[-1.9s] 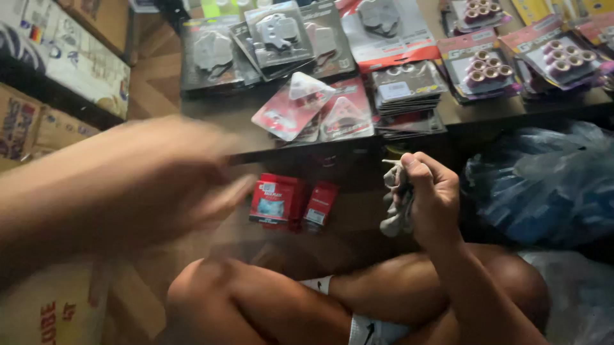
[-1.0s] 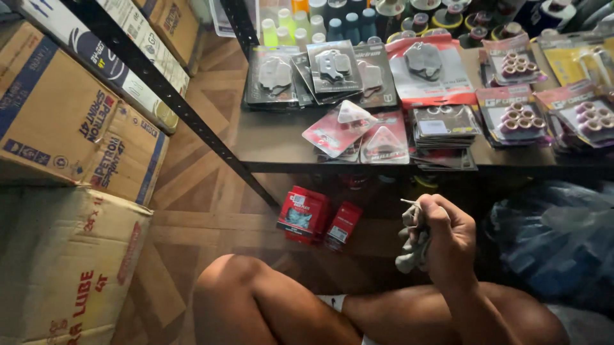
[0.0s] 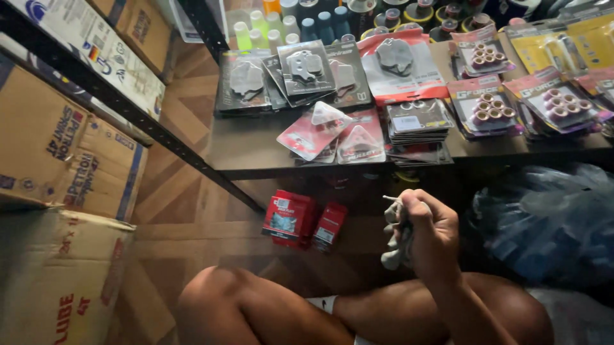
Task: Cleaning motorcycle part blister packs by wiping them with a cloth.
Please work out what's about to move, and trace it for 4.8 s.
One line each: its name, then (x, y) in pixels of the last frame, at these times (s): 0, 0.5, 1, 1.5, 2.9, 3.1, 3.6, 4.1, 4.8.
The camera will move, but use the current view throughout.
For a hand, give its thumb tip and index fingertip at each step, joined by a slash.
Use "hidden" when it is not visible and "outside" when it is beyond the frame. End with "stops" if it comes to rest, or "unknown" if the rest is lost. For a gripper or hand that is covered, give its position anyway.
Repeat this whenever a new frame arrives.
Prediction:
grey cloth: (397, 235) (397, 230) (402, 221) (343, 203) (325, 218) (330, 207) (297, 260) (308, 264) (311, 245)
red pulley blister pack: (313, 132) (326, 133) (335, 148) (349, 241) (334, 241) (335, 241) (292, 223) stops
left hand: (133, 333)/outside (334, 129)/(315, 104) (349, 128)/(327, 106) (321, 204)/(351, 203) (296, 208)/(331, 191) (300, 207)/(334, 194) (250, 191)/(284, 178) (246, 195)/(281, 186) (250, 198)/(281, 192)
right hand: (410, 194)/(398, 212) (408, 192)/(394, 210) (443, 195)/(402, 192) (336, 211)/(336, 196) (321, 218)/(321, 208) (325, 212)/(324, 205) (292, 263)/(287, 253) (305, 262)/(297, 254) (297, 260)/(301, 226)

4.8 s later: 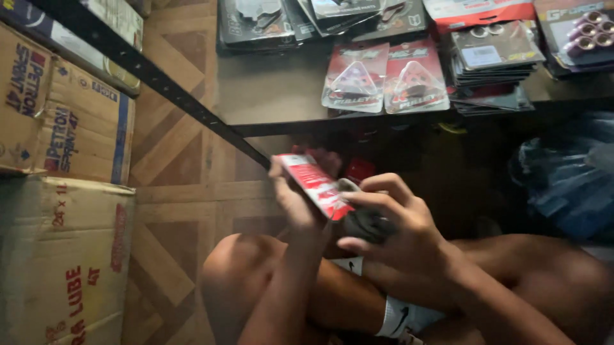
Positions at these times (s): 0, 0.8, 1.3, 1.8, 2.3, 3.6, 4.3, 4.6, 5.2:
grey cloth: (365, 220) (414, 194) (461, 158) (383, 182) (399, 199) (416, 182) (363, 171) (361, 175) (333, 214)
red pulley blister pack: (313, 186) (362, 179) (360, 163) (352, 159) (355, 168) (378, 192) (364, 210) (353, 205) (313, 183)
left hand: (270, 161)/(306, 152) (319, 172)/(371, 142) (335, 157)/(355, 155) (321, 162)/(341, 154) (335, 174)/(337, 141) (339, 167)/(383, 178) (340, 168)/(370, 171) (329, 163)/(360, 174) (264, 165)/(317, 144)
right hand: (346, 238)/(351, 196) (400, 162)/(411, 160) (504, 135)/(498, 130) (382, 185)/(377, 164) (389, 181)/(390, 163) (419, 165)/(423, 156) (376, 202)/(360, 173) (372, 212)/(361, 189) (344, 255)/(326, 231)

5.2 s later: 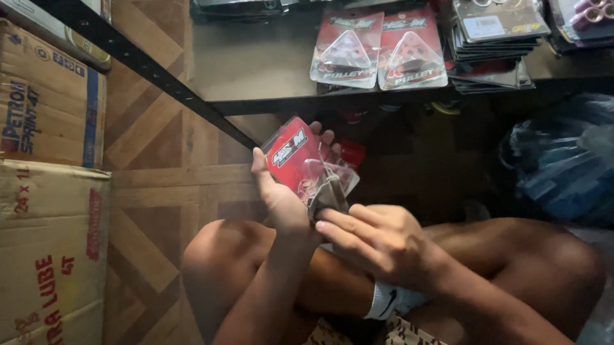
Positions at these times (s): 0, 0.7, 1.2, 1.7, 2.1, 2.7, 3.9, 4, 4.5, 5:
grey cloth: (330, 199) (379, 176) (348, 207) (338, 216) (328, 195) (359, 235) (346, 183) (343, 183) (348, 181) (357, 174)
red pulley blister pack: (308, 166) (311, 164) (293, 158) (322, 163) (318, 166) (332, 173) (323, 164) (326, 164) (325, 164) (333, 165)
left hand: (254, 146)/(312, 124) (250, 142)/(312, 119) (238, 140)/(295, 119) (272, 151)/(338, 135) (285, 154)/(329, 142) (304, 160)/(328, 140) (306, 164)/(319, 135) (300, 164)/(325, 138) (307, 168)/(324, 136) (323, 167)/(337, 138)
right hand: (341, 243)/(323, 218) (408, 166)/(419, 157) (354, 227)/(338, 201) (333, 217)/(337, 201) (325, 208)/(322, 169) (360, 187)/(360, 171) (340, 204)/(348, 177) (341, 212)/(348, 178) (340, 205)/(354, 175) (349, 190)/(363, 174)

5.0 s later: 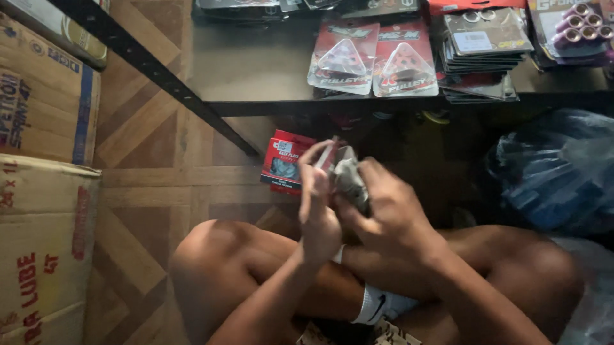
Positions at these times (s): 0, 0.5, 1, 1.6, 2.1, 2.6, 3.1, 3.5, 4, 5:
grey cloth: (349, 180) (348, 175) (333, 186) (331, 187) (334, 179) (348, 178) (347, 179) (340, 180) (340, 177) (344, 177)
red pulley blister pack: (327, 171) (329, 171) (307, 169) (309, 169) (314, 171) (331, 170) (330, 171) (324, 169) (322, 169) (327, 170)
left hand: (318, 172)/(331, 144) (318, 177)/(331, 150) (287, 171)/(304, 135) (289, 168)/(306, 137) (295, 169)/(314, 141) (320, 174)/(332, 148) (321, 176)/(331, 151) (310, 174)/(322, 148) (305, 171)/(320, 147) (310, 169)/(325, 148)
right hand: (341, 196)/(355, 180) (347, 195)/(346, 180) (334, 211)/(330, 176) (334, 229)/(330, 209) (334, 196)/(332, 176) (338, 196)/(341, 177) (336, 197)/(338, 180) (334, 206)/(330, 178) (327, 212)/(329, 184) (332, 194)/(337, 178)

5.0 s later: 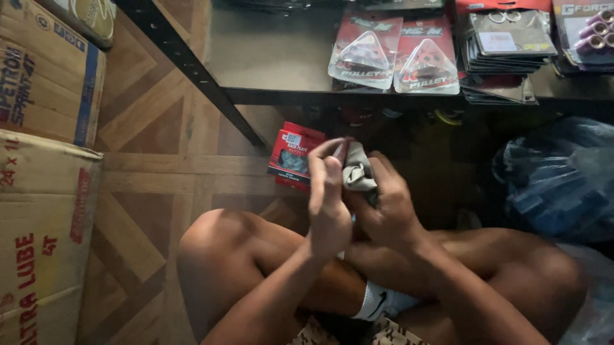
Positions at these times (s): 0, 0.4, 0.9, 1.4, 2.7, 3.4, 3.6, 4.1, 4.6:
grey cloth: (358, 172) (358, 170) (346, 182) (352, 189) (379, 160) (340, 170) (358, 169) (351, 174) (351, 174)
red pulley blister pack: (342, 163) (341, 162) (311, 166) (312, 171) (348, 141) (328, 146) (329, 150) (324, 153) (338, 153)
left hand: (327, 162)/(341, 141) (328, 160)/(340, 143) (267, 132)/(312, 129) (265, 129)/(322, 125) (330, 141)/(333, 138) (302, 139)/(337, 143) (306, 142)/(342, 145) (310, 150)/(334, 151) (321, 150)/(347, 154)
right hand: (344, 188)/(350, 172) (348, 183)/(351, 170) (337, 208)/(340, 166) (363, 208)/(358, 182) (362, 174)/(359, 174) (348, 214)/(339, 181) (360, 199)/(354, 169) (357, 210)/(350, 183) (366, 209)/(354, 181)

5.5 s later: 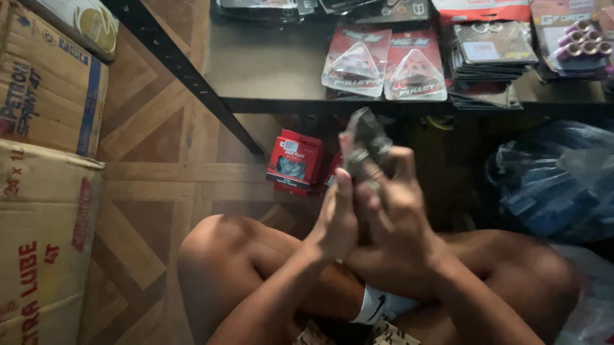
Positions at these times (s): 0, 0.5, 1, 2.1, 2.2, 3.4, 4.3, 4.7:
grey cloth: (367, 153) (403, 160) (411, 146) (388, 197) (388, 198) (401, 196) (392, 185) (404, 208)
red pulley blister pack: (347, 158) (362, 155) (344, 156) (356, 172) (356, 174) (369, 179) hidden hidden
red pulley blister pack: (356, 61) (356, 61) (356, 61) (356, 61) (356, 61) (356, 61) (364, 68) (394, 135)
left hand: (337, 178)/(376, 182) (343, 164)/(332, 134) (333, 161)/(338, 145) (335, 157)/(348, 161) (337, 157)/(353, 162) (326, 150)/(333, 149) (398, 110)/(361, 49) (379, 130)/(341, 91)
right hand: (364, 188)/(363, 150) (390, 163)/(378, 158) (420, 157)/(431, 138) (382, 153)/(375, 150) (379, 156)/(376, 153) (385, 176)/(406, 167) (397, 155)/(387, 161) (421, 154)/(408, 157)

